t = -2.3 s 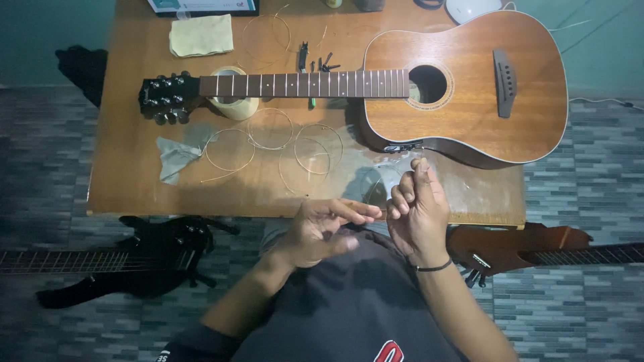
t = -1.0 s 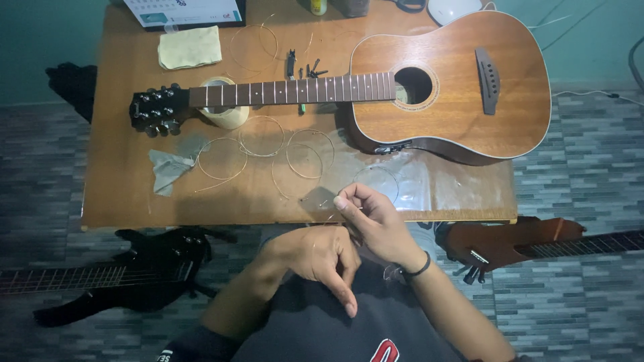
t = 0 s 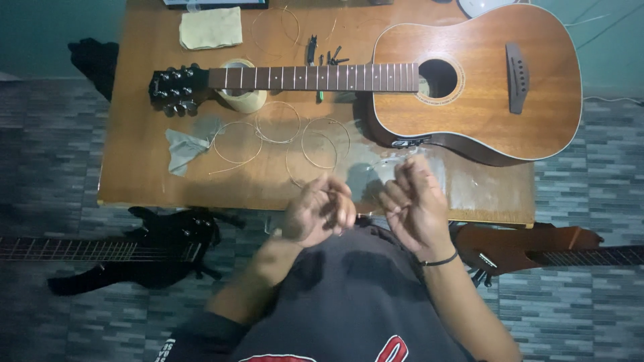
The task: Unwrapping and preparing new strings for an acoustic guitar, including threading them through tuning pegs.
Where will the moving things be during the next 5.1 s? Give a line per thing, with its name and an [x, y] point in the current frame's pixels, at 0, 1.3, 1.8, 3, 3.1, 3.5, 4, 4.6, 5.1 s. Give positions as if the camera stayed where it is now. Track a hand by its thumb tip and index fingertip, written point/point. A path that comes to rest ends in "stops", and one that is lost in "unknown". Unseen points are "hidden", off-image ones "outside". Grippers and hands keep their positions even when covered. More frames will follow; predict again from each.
thin steel guitar string: [362, 206] [356, 184] [359, 182] [361, 190] [360, 186] [356, 202] [366, 194] [366, 206] [369, 193]
left hand: [323, 173]/[353, 191] [338, 181]/[345, 191] [340, 179]/[344, 196] [346, 187]/[347, 203] [344, 181]/[343, 202] [347, 183]/[346, 200] [359, 193]/[358, 204] [359, 198]/[356, 211] [356, 185]/[357, 195]
right hand: [416, 165]/[407, 167] [424, 163]/[417, 170] [417, 175]/[416, 160] [375, 189]/[371, 176] [387, 181]/[385, 168] [370, 206]/[372, 198] [369, 203]/[365, 189] [405, 170]/[406, 169] [380, 193]/[385, 176]

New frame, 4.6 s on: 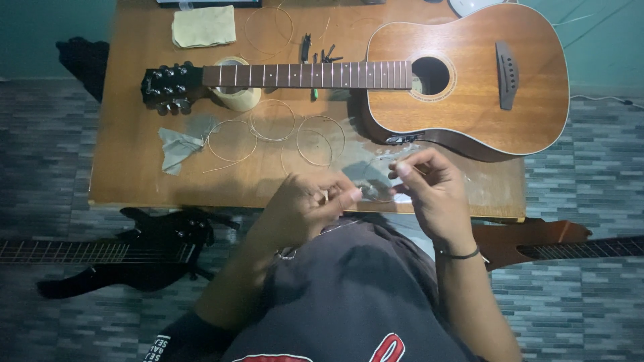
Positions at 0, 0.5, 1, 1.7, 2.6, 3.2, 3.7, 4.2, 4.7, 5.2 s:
thin steel guitar string: [362, 201] [365, 188] [317, 196] [415, 195] [343, 200] [344, 220] [359, 226] [354, 228] [332, 212] [354, 212]
left hand: [356, 193]/[353, 206] [352, 180]/[354, 190] [257, 154]/[271, 159] [198, 152]/[209, 176] [265, 164]/[281, 165] [323, 186]/[323, 154] [355, 239]/[353, 190] [346, 237]/[347, 195] [300, 179]/[285, 152] [301, 203]/[306, 190]
right hand: [400, 166]/[401, 165] [375, 189]/[380, 172] [415, 164]/[417, 153] [494, 171]/[486, 165] [406, 205]/[402, 173] [361, 232]/[356, 227] [366, 228]/[362, 224] [363, 226]/[358, 222] [377, 214]/[361, 214] [423, 201]/[418, 183]

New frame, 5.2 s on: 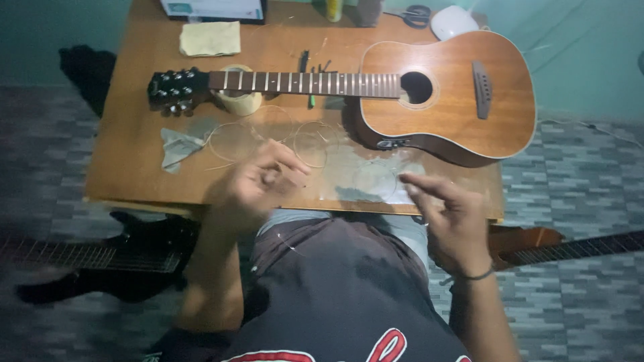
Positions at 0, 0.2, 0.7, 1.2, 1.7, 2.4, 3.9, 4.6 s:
thin steel guitar string: [347, 196] [362, 192] [454, 175] [407, 88] [354, 70] [351, 89] [400, 91] [450, 59]
left hand: [300, 184]/[305, 173] [383, 233]/[360, 205] [349, 222]/[331, 232] [292, 111]/[268, 145] [279, 81]/[265, 120] [276, 102]/[278, 120] [393, 85]/[392, 85] [443, 47]/[441, 46]
right hand: [410, 190]/[405, 173] [378, 194]/[375, 186] [499, 125]/[502, 118] [512, 68]/[519, 71] [493, 73]/[495, 77] [481, 74]/[488, 83] [414, 107]/[409, 103] [495, 64]/[492, 60]

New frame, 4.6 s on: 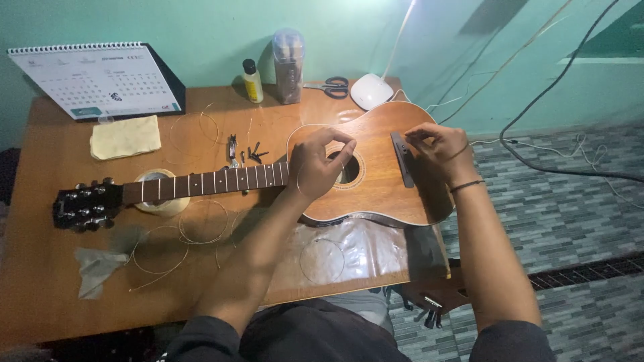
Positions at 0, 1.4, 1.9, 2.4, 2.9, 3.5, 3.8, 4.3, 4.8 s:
thin steel guitar string: [367, 143] [327, 160] [315, 170] [320, 162] stops
black bridge pin: hidden hidden [257, 146] [262, 117] [375, 176] [421, 143] [404, 146] [401, 144] hidden
left hand: [355, 143]/[353, 141] [312, 168]/[312, 171] [307, 174]/[304, 180] [315, 168]/[312, 168] stops
right hand: [410, 137]/[407, 134] [318, 127]/[318, 119] [262, 143]/[263, 140] [266, 130]/[268, 126] [377, 178]/[376, 169] [427, 144]/[427, 139] [412, 147]/[410, 143] [405, 145]/[402, 145] [415, 122]/[416, 134]

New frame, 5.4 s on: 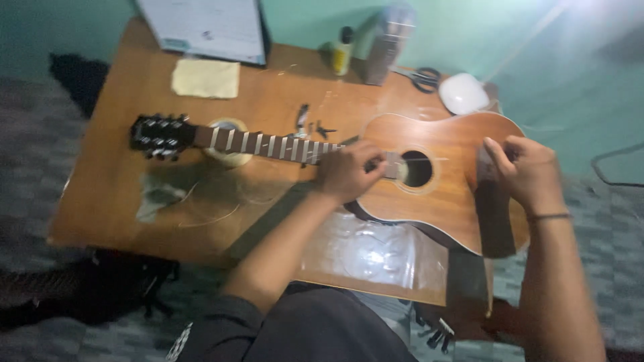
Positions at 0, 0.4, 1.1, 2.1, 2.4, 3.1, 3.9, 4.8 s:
small gray sandpaper piece: [183, 178] [183, 178] hidden [504, 151] [504, 158] [486, 159] [525, 162] [503, 161]
left hand: [383, 164]/[383, 160] [389, 164]/[386, 162] [399, 163]/[396, 163] [388, 161]/[384, 159] [390, 162]/[387, 164] [394, 158]/[389, 164] [394, 155]/[389, 162] [391, 152]/[387, 157]
right hand: [490, 142]/[515, 167] [318, 279]/[331, 271] [187, 172]/[191, 181] [511, 159]/[515, 142] [510, 163]/[513, 154] [494, 167]/[495, 161] [536, 162]/[533, 154] [503, 156]/[501, 153]

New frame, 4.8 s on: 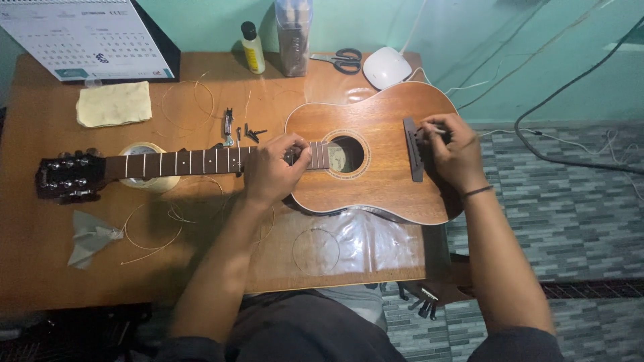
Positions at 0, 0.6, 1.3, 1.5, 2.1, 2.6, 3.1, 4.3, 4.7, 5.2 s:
thin steel guitar string: [317, 146] [310, 149] [305, 153] [307, 147] [315, 148] [315, 148] [314, 147] [315, 150] stops
small gray sandpaper piece: [425, 132] [277, 94] [251, 126] [265, 93] [449, 117] [425, 134] [430, 140] [413, 131] [395, 98] [251, 116]
left hand: [309, 148]/[306, 154] [309, 158]/[301, 158] [302, 153]/[291, 162] [303, 151]/[296, 158] [304, 154]/[304, 157] [306, 153]/[302, 159] [306, 150]/[302, 155] [304, 152]/[300, 159] [301, 157]/[297, 160] [304, 162]/[301, 160]
right hand: [424, 127]/[422, 124] [272, 100]/[274, 97] [263, 133]/[266, 126] [254, 113]/[265, 101] [425, 116]/[433, 113] [415, 129]/[419, 126] [415, 129]/[418, 136] [418, 139]/[425, 137] [399, 94]/[408, 93] [256, 110]/[256, 110]

